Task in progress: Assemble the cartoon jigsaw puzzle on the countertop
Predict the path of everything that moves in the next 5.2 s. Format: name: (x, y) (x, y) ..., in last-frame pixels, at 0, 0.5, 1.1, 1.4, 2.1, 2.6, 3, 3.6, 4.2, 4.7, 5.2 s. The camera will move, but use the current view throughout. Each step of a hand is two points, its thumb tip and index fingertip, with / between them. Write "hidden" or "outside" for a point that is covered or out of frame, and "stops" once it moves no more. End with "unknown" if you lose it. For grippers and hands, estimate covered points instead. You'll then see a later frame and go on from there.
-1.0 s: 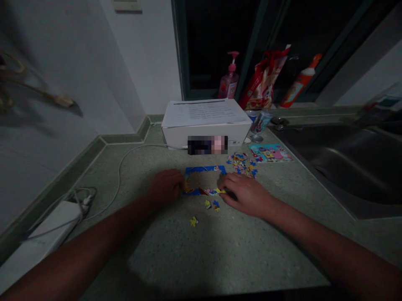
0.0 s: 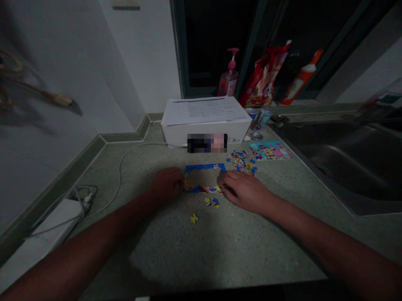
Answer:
yellow puzzle piece: (194, 218) (194, 218) (197, 221) (201, 222) (201, 230) (201, 229) (201, 229) (205, 232) (226, 190) stops
right hand: (225, 188)/(222, 189) (213, 201)/(208, 199) (200, 226)/(196, 220) (200, 231)/(202, 222) (202, 236)/(204, 231) (204, 233)/(202, 228) (205, 233)/(199, 228) (208, 237)/(201, 231) (231, 193)/(226, 190) stops

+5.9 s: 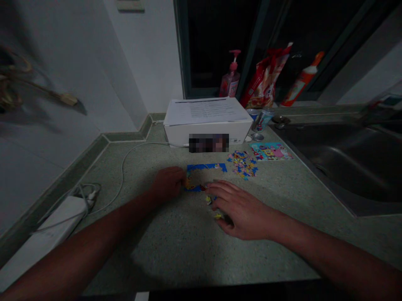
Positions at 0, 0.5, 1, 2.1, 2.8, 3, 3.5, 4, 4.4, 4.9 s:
yellow patterned corner puzzle piece: (209, 200) (209, 200) (209, 200) (212, 205) (229, 187) stops
left hand: (177, 180)/(182, 186) (177, 181)/(183, 186) (177, 181)/(182, 186) (177, 181)/(182, 186) (177, 180)/(183, 186) (177, 180)/(182, 186) (177, 181)/(181, 186) (177, 181)/(182, 185) (178, 178)/(181, 179) (185, 187)/(184, 191)
right hand: (219, 217)/(212, 212) (222, 205)/(213, 198) (216, 205)/(207, 195) (215, 210)/(208, 204) (234, 189)/(229, 186) (233, 191)/(227, 188) (231, 190)/(227, 187) (230, 190)/(226, 186) (231, 185)/(227, 181) (238, 184)/(237, 188)

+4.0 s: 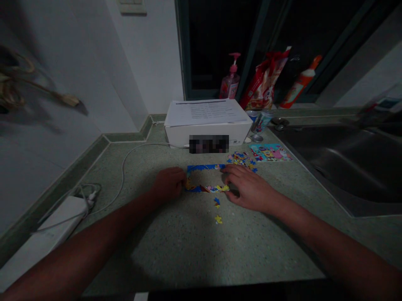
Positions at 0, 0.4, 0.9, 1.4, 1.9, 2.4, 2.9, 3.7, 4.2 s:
left hand: (177, 181)/(182, 185) (179, 178)/(181, 179) (185, 187)/(185, 191) (186, 188)/(186, 191) (187, 188)/(188, 193) (187, 189)/(187, 193) (187, 192)/(186, 193) (185, 180)/(187, 180) (185, 178)/(186, 178)
right hand: (230, 190)/(226, 186) (232, 185)/(227, 182) (238, 184)/(237, 189) (236, 189)/(235, 190) stops

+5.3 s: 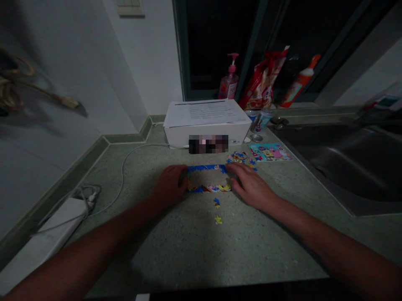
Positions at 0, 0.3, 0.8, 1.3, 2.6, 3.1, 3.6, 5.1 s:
right hand: (232, 178)/(224, 166) (230, 178)/(223, 165) (229, 179)/(221, 166) (230, 179)/(221, 167) (224, 223)/(219, 222) (227, 221)/(218, 224) (226, 223)/(220, 222) (230, 217)/(225, 216)

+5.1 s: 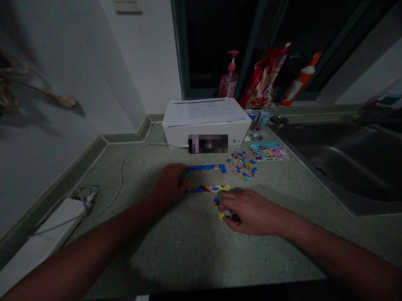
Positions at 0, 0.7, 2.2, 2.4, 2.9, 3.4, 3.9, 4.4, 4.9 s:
yellow puzzle piece: (222, 215) (231, 188) (228, 182) stops
left hand: (183, 179)/(191, 169) (183, 179)/(192, 170) (193, 187)/(199, 185) (193, 187)/(199, 185) (193, 187)/(199, 184) (193, 187)/(199, 185) (188, 181)/(195, 177) stops
right hand: (230, 217)/(225, 217) (234, 191)/(231, 189) (234, 185)/(230, 182) (233, 183)/(229, 182) (233, 183)/(229, 182) (232, 183)/(229, 186) (232, 192)/(232, 193) stops

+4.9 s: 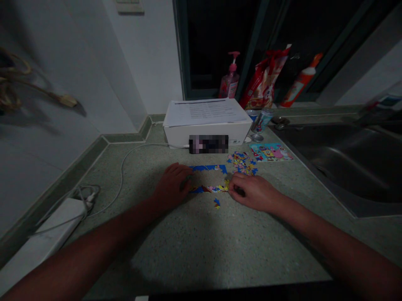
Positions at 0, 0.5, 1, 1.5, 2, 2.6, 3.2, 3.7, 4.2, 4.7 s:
blue and yellow puzzle piece: (217, 202) (217, 203) (218, 203) (223, 199) (233, 179) (229, 175) stops
left hand: (188, 181)/(195, 176) (189, 181)/(195, 176) (189, 181)/(195, 175) (188, 180)/(199, 177) (182, 178)/(192, 166) stops
right hand: (233, 191)/(231, 193) (222, 208)/(216, 203) (224, 207)/(219, 205) (228, 202)/(223, 199) (237, 182)/(234, 178) (235, 178)/(231, 175) (232, 179)/(228, 175) stops

